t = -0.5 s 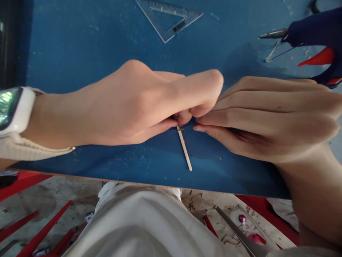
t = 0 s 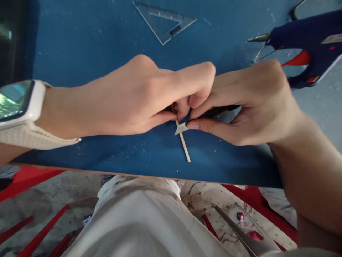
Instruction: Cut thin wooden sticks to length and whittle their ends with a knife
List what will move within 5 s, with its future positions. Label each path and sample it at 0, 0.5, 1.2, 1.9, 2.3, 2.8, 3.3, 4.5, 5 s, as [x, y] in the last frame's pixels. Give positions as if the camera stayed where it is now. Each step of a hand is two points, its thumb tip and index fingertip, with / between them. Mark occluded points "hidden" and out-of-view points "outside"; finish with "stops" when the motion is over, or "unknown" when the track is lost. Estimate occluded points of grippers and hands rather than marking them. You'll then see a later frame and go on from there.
short thin wooden stick: [182, 138] [180, 141] [179, 130] [178, 127] [180, 126] stops
craft knife with black and yellow handle: [183, 128] [196, 122] [211, 121] [178, 107] [182, 111] [182, 110] [178, 112] [179, 110] [187, 106]
left hand: [188, 108]/[191, 119] [176, 113]/[182, 116] [182, 104]/[176, 114] [173, 102]/[170, 111] [174, 102]/[171, 113] [175, 100]/[170, 114] [178, 103]/[168, 115] [174, 99]/[170, 114] [173, 99]/[170, 110]
right hand: [183, 119]/[192, 121] [208, 110]/[204, 118] [229, 109]/[217, 115] [192, 104]/[180, 108] [185, 106]/[184, 105] [192, 99]/[187, 105] [182, 110]/[178, 110] [183, 111]/[189, 112] [191, 103]/[190, 105]

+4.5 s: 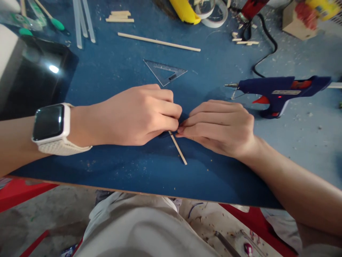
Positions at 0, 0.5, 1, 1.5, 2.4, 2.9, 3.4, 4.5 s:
short thin wooden stick: [177, 146] [178, 146] [178, 146] [178, 146] [182, 144] stops
craft knife with black and yellow handle: [176, 132] [182, 129] [183, 129] [177, 131] [182, 128] [181, 129] [182, 129] [193, 123]
left hand: [172, 124]/[168, 134] [171, 125]/[168, 131] [172, 122]/[168, 130] [173, 123]/[170, 128] [173, 121]/[168, 129] [175, 121]/[171, 129] [176, 121]/[172, 128] [176, 120]/[169, 126]
right hand: [179, 133]/[184, 134] [185, 126]/[185, 129] [186, 128]/[187, 128] [182, 130]/[182, 133] [184, 126]/[187, 129] [189, 129]/[184, 135] [189, 127]/[184, 130] [191, 121]/[190, 122]

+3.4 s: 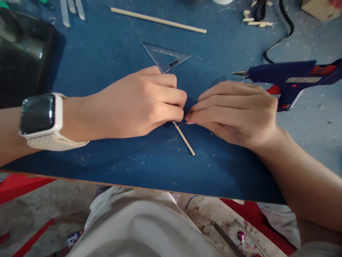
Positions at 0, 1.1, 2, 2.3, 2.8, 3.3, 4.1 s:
craft knife with black and yellow handle: [183, 121] [195, 115] [191, 119] [193, 117] [193, 116] [192, 116] [186, 120]
right hand: [190, 119]/[185, 123] [192, 114]/[191, 114] [187, 118]/[193, 121] [195, 112]/[192, 118] [192, 112]/[194, 115] [190, 113]/[192, 116] [190, 115]/[189, 124]

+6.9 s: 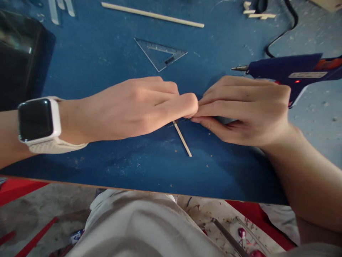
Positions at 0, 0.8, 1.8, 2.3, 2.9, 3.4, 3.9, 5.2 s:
craft knife with black and yellow handle: [188, 119] [184, 124] [177, 121] [182, 119] [177, 123] [188, 118] [189, 115] [184, 118]
right hand: [193, 115]/[188, 120] [187, 120]/[183, 127] [185, 118]/[183, 121] [188, 115]/[185, 120] [185, 116]/[188, 120] [191, 114]/[197, 121] [192, 112]/[198, 116] [191, 116]/[198, 125]

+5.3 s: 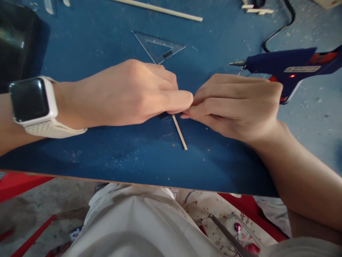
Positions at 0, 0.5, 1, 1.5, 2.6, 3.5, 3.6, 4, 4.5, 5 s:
craft knife with black and yellow handle: [181, 114] [189, 110] [177, 116] [187, 114] [175, 118] [190, 111] [183, 114] [181, 116] [182, 117] [183, 113]
left hand: [180, 100]/[169, 111] [178, 99]/[168, 113] [176, 99]/[166, 112] [173, 99]/[170, 117] [169, 98]/[167, 115] [168, 102]/[167, 118] [169, 103]/[166, 118] [167, 101]/[164, 119] [166, 102]/[164, 121] [171, 107]/[164, 121]
right hand: [190, 109]/[196, 117] [193, 110]/[193, 117] [190, 112]/[193, 119] [191, 112]/[193, 120] [184, 111]/[190, 120] [190, 112]/[192, 117] [189, 112]/[191, 118] [190, 111]/[194, 119] [188, 114]/[190, 120] [186, 118]/[181, 113]

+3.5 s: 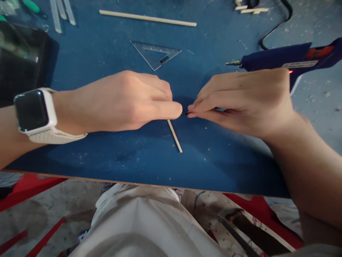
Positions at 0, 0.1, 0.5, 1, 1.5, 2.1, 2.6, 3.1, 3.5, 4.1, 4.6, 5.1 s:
short thin wooden stick: [174, 134] [173, 135] [173, 135] [172, 135] [171, 135] [171, 134] [169, 129] [168, 142] [170, 128] [171, 126] [171, 124] [170, 132]
craft knife with black and yellow handle: [187, 113] [180, 116] [178, 118] [179, 118] [180, 115] [193, 111] [232, 92] [218, 97] [179, 118] [184, 109] stops
left hand: [164, 105]/[165, 120] [165, 106]/[165, 120] [163, 105]/[163, 121] [162, 106]/[163, 123] [166, 110]/[162, 124] [166, 108]/[162, 121] [161, 104]/[163, 109] [156, 115]/[157, 127] [160, 112]/[165, 120] [163, 109]/[163, 119] [161, 108]/[162, 118] [161, 111]/[162, 123]
right hand: [187, 113]/[189, 118] [186, 113]/[188, 119] [186, 113]/[191, 120] [185, 116]/[188, 122] [183, 119]/[179, 115] [198, 109]/[192, 111] [221, 92]/[213, 92] [216, 95]/[209, 99] [193, 112]/[184, 112] [191, 105]/[180, 104] [190, 106]/[181, 105] [189, 109]/[177, 107]

